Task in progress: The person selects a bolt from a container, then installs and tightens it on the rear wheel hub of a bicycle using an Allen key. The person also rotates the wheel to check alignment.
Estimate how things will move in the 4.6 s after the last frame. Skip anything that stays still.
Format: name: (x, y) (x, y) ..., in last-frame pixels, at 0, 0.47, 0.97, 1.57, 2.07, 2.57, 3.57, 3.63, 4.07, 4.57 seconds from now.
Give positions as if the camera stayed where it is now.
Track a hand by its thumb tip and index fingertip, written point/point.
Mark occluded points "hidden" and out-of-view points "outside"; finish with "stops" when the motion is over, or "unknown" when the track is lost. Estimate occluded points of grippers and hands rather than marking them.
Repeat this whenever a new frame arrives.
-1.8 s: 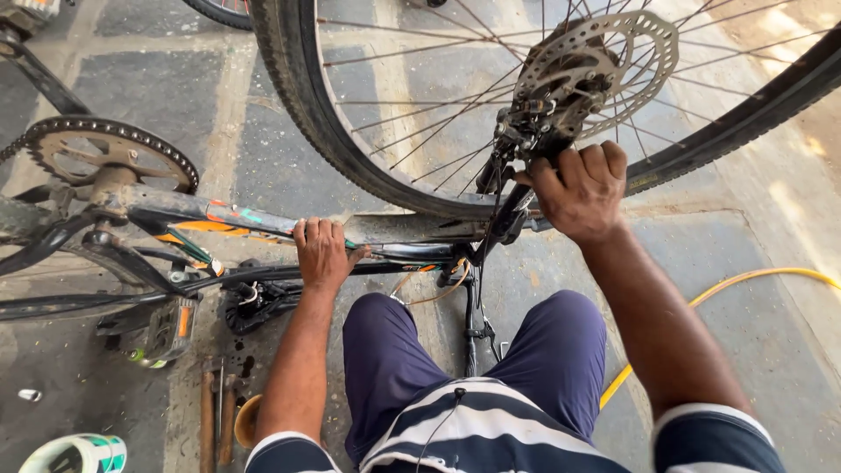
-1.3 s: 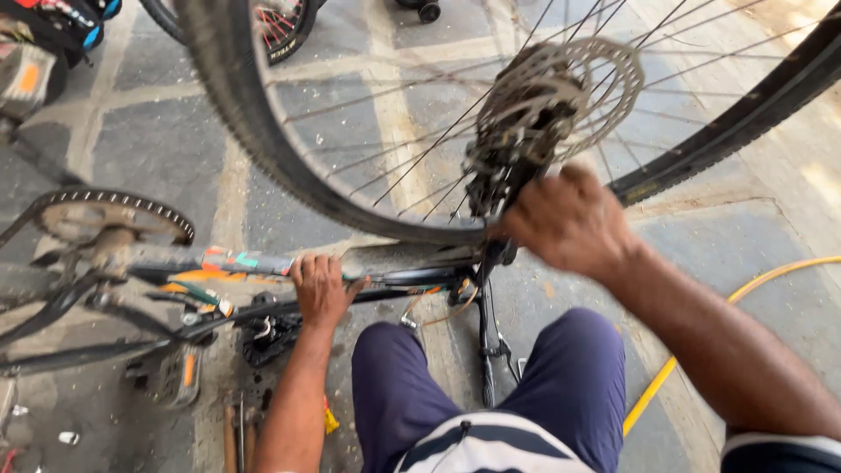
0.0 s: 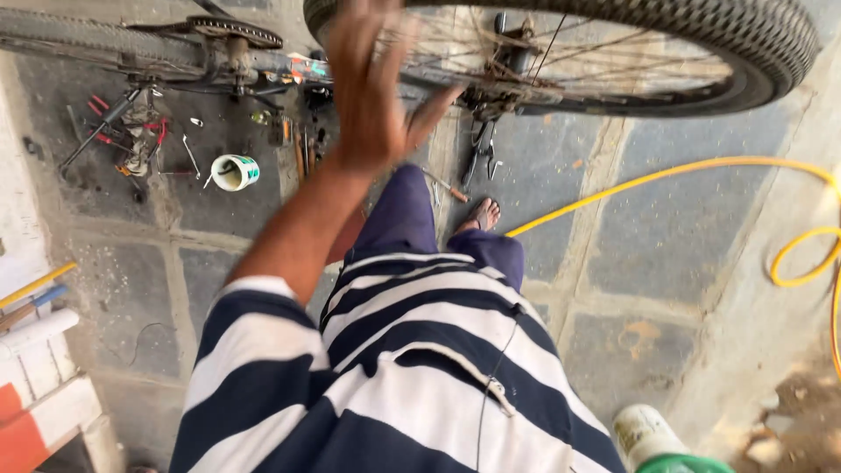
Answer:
bicycle wheel with knobby tire and disc rotor: (539, 46) outside outside outside outside outside outside outside outside outside
small dark Allen key: hidden (518, 306) (480, 296) (472, 285) hidden hidden hidden hidden (454, 284) (451, 284)
left hand: (455, 97)/(415, 41) (358, 31)/outside (335, 55)/outside (329, 48)/outside (325, 42)/outside (324, 34)/outside (324, 31)/outside (324, 30)/outside (327, 32)/outside (337, 41)/outside
right hand: (558, 308)/(572, 327) (506, 292)/(511, 311) (467, 287)/(477, 304) (465, 287)/(472, 287) (446, 294)/(456, 297) (440, 299)/(451, 306) (438, 281)/(448, 296) stops

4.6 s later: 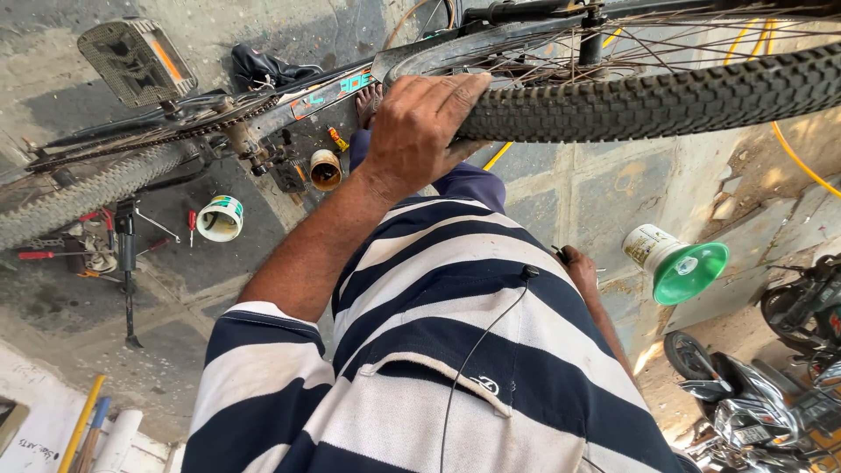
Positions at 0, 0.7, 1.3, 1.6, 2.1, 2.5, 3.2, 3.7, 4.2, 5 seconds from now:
small dark Allen key: (560, 254) (555, 251) (556, 232) (538, 207) (537, 220) (540, 220) (546, 217) (544, 222) (545, 215) (550, 222)
left hand: (488, 143)/(482, 77) (487, 145)/(480, 73) (477, 140)/(468, 72) (481, 143)/(467, 75) (482, 150)/(471, 76) (485, 146)/(477, 76) (484, 146)/(477, 76) (459, 140)/(444, 75) (478, 153)/(465, 74) (467, 147)/(458, 78)
right hand: (549, 252)/(562, 261) (540, 249)/(557, 263) (551, 235)/(551, 228) (534, 213)/(533, 202) (532, 225)/(537, 218) (538, 228)/(539, 225) (544, 225)/(541, 209) (545, 229)/(542, 216) (546, 223)/(543, 211) (550, 226)/(549, 216)

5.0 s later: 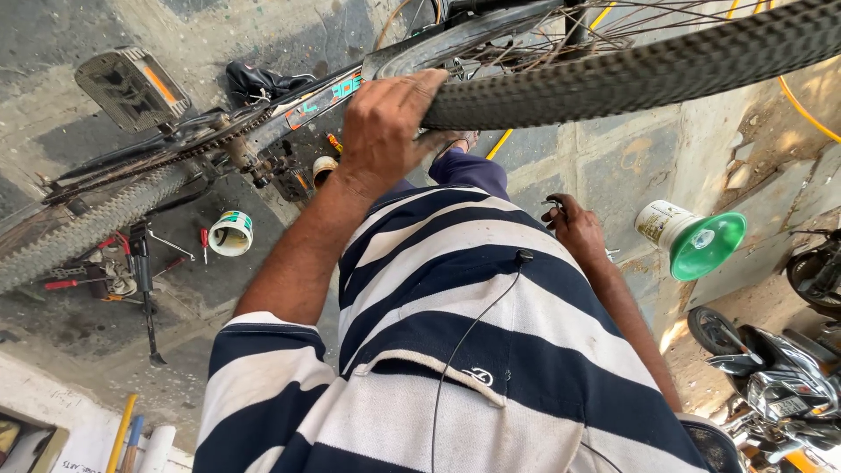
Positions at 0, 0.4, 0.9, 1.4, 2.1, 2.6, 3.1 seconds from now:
bicycle wheel with knobby tire and disc rotor: (591, 39) (588, 41) (588, 41) (559, 58) stops
small dark Allen key: (553, 205) (554, 212) (557, 215) (541, 231) (557, 198) (537, 196) (536, 160)
left hand: (458, 138)/(441, 70) (425, 129)/(400, 71) (444, 134)/(422, 71) (454, 156)/(432, 123) (563, 200)/(548, 182) (546, 191)/(540, 186) (541, 163)/(537, 153)
right hand: (553, 209)/(552, 200) (552, 217)/(554, 207) (554, 220)/(556, 211) (538, 236)/(544, 231) (555, 208)/(560, 195) (564, 213)/(568, 198) (581, 234)/(586, 231)

